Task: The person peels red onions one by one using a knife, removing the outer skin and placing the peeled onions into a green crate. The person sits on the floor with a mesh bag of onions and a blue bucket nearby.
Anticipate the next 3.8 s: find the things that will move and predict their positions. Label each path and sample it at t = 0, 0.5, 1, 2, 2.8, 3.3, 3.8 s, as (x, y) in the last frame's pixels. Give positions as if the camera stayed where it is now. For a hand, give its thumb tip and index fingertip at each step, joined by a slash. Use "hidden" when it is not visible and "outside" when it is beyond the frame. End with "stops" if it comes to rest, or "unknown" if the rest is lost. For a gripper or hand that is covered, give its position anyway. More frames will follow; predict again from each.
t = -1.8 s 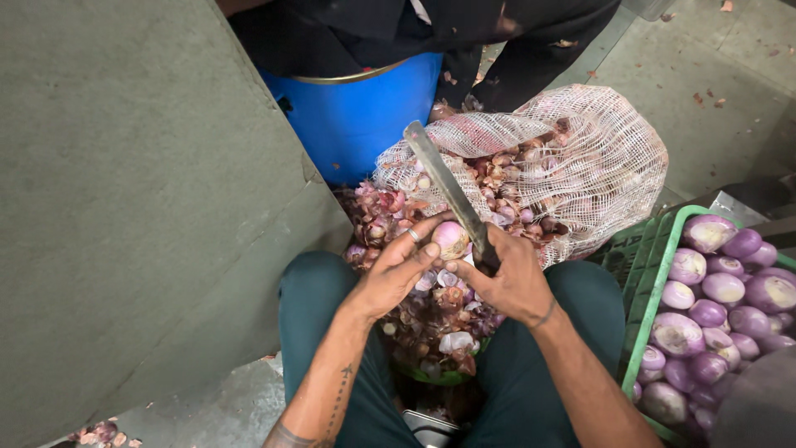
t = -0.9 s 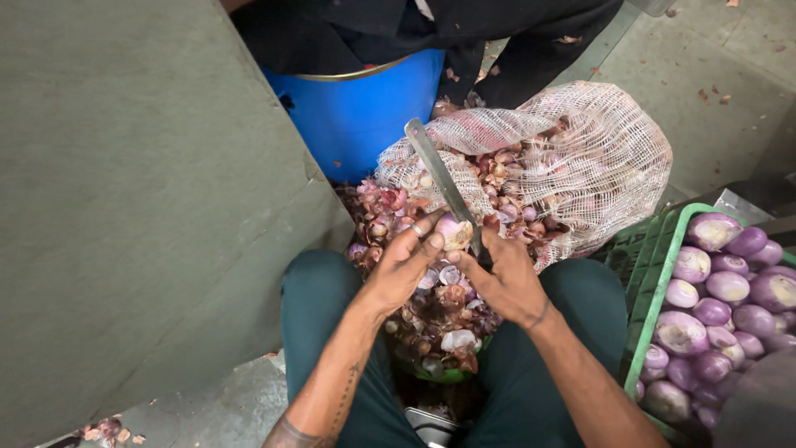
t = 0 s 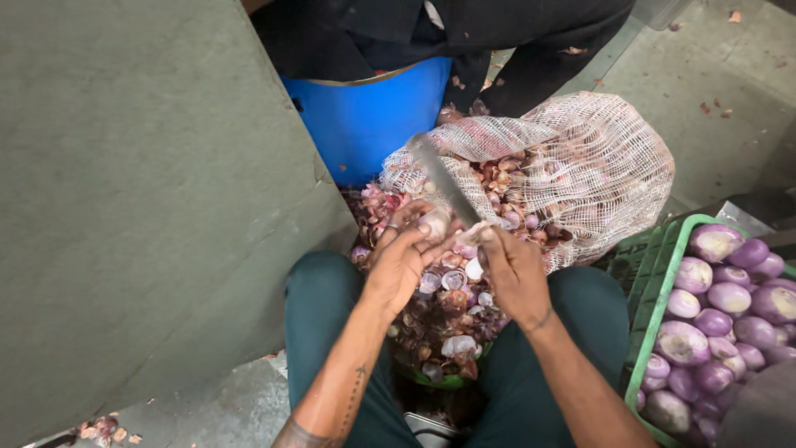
long steel knife with dark handle: (453, 197) (458, 194) (461, 192) (454, 197) (474, 189) (475, 183) (471, 193)
small pale purple onion: (434, 225) (451, 238) (460, 242) (460, 236) (433, 225) (449, 234) (458, 237)
left hand: (421, 230)/(426, 207) (436, 239)/(456, 216) (447, 253)/(462, 219) (456, 251)/(457, 215) (422, 228)/(423, 212) (439, 237)/(436, 225) (450, 244)/(446, 232)
right hand: (480, 233)/(485, 257) (454, 262)/(472, 248) (454, 266)/(468, 243) (468, 247)/(466, 253) (484, 237)/(490, 249) (468, 248)/(487, 241) (482, 244)/(497, 255)

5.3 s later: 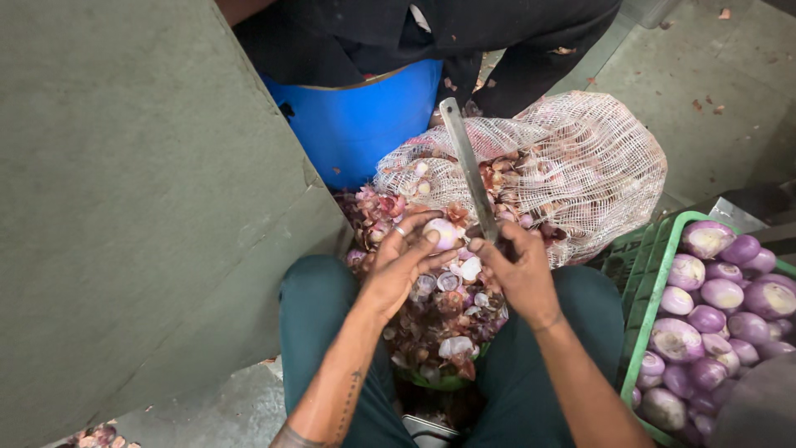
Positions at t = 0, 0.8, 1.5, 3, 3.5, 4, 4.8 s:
long steel knife with dark handle: (474, 179) (427, 227) (435, 232) (416, 249) (422, 237) (430, 250) (433, 242)
small pale purple onion: (440, 234) (438, 257) (433, 258) (427, 269) (431, 264) (436, 266) (438, 264)
left hand: (433, 235)/(439, 217) (426, 236)/(444, 236) (425, 238)/(439, 240) (435, 248)/(438, 247) (430, 243)/(440, 243) (426, 241)/(440, 251) (425, 239)/(445, 248)
right hand: (475, 245)/(478, 249) (455, 263)/(472, 269) (463, 255)/(484, 275) (447, 270)/(468, 278) (448, 266)/(479, 274) (458, 268)/(482, 285) (455, 267)/(475, 277)

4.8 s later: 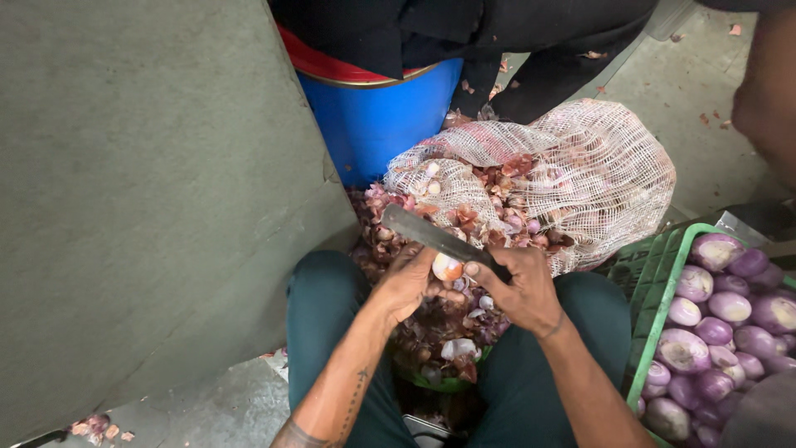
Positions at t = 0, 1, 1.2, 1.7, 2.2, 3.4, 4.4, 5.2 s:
long steel knife with dark handle: (446, 243) (462, 227) (450, 234) (449, 241) (443, 233) (432, 240) (424, 250) (434, 240)
right hand: (468, 269)/(486, 280) (476, 260)/(492, 269) (470, 263)/(494, 270) (473, 263)/(493, 280) (465, 266)/(491, 273) (459, 271)/(486, 265) (457, 270)/(483, 257) (458, 271)/(489, 264)

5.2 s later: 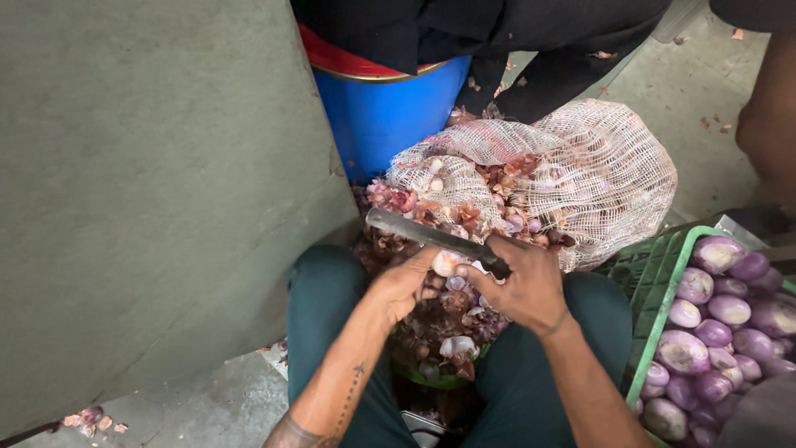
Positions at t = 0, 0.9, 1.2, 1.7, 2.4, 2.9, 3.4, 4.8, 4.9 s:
long steel knife with dark handle: (438, 239) (451, 244) (456, 233) (454, 253) (444, 246) (464, 226) (448, 247) (432, 230) (434, 231)
small pale purple onion: (448, 263) (450, 247) (453, 259) (448, 246) (456, 261) (457, 252) (454, 252) hidden hidden
left hand: (439, 246)/(450, 257) (434, 233)/(453, 241) (440, 242)/(451, 246) (433, 233)/(450, 244) (443, 239)/(469, 243) (440, 233)/(462, 244) (437, 235)/(457, 242) outside outside
right hand: (462, 271)/(492, 265) (479, 260)/(501, 277) (473, 263)/(505, 271) (481, 268)/(501, 283) (470, 265)/(498, 275) (479, 260)/(509, 267) (477, 264)/(499, 280) (459, 275)/(472, 277) (461, 277)/(474, 280)

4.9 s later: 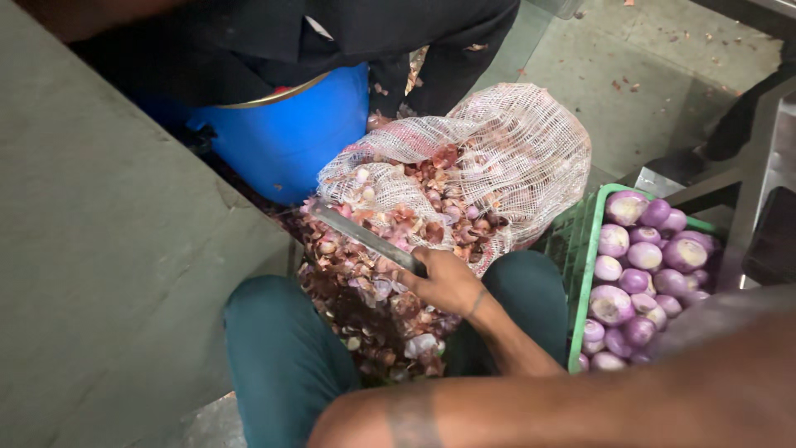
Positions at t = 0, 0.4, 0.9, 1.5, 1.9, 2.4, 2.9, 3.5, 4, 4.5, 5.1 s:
long steel knife with dark handle: (368, 238) (465, 163) (572, 177) (577, 181) (575, 180) (570, 183) (508, 174) (398, 198) (397, 197) (394, 199) (407, 186)
red onion with reddish-brown skin: hidden hidden hidden hidden hidden hidden (403, 209) (396, 246) (398, 244) (400, 243) (363, 219)
left hand: outside (482, 190)/(490, 182) (471, 258)/(475, 243) (502, 235)/(494, 225) (514, 233)/(503, 222) (497, 237)/(496, 204) (408, 227)/(405, 186) (388, 269)/(396, 217) (394, 263)/(397, 216) (399, 260)/(393, 216) (351, 219)/(344, 209)
right hand: (401, 277)/(416, 277) (471, 212)/(462, 221) (580, 184)/(548, 195) (587, 184)/(558, 193) (586, 184)/(555, 192) (583, 184)/(551, 191) (509, 201)/(496, 213) (395, 278)/(416, 242) (402, 272)/(420, 254) (411, 254)/(433, 266) (441, 220)/(436, 251)

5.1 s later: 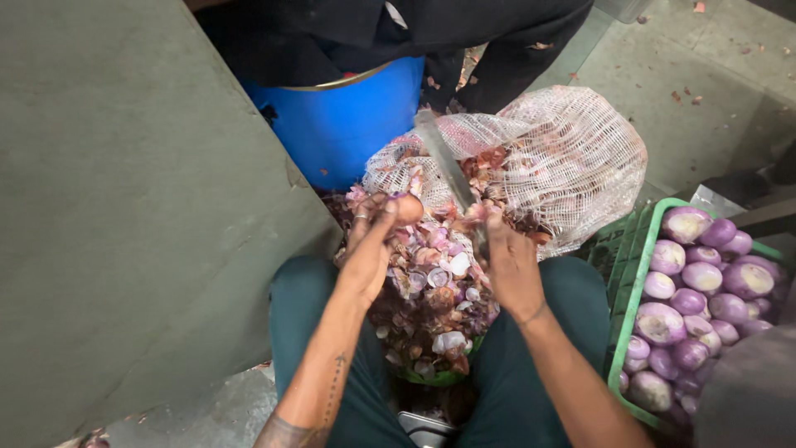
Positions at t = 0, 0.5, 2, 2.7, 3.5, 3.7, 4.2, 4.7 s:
long steel knife with dark handle: (454, 178) (455, 175) (445, 184) (445, 182) (445, 188) (457, 186) (445, 193) (456, 206)
red onion with reddish-brown skin: (405, 209) (429, 223) (441, 227) (449, 227) (414, 214) (420, 220) (438, 230) (434, 227)
left hand: (394, 207)/(387, 197) (406, 213)/(430, 203) (437, 248)/(439, 202) (445, 247)/(441, 202) (398, 215)/(401, 204) (406, 228)/(404, 203) (433, 246)/(437, 209) (437, 246)/(438, 204)
right hand: (487, 214)/(477, 245) (443, 248)/(468, 237) (446, 254)/(466, 250) (457, 233)/(468, 265) (480, 222)/(480, 263) (463, 235)/(466, 237) (457, 239)/(458, 234) (478, 239)/(462, 241)

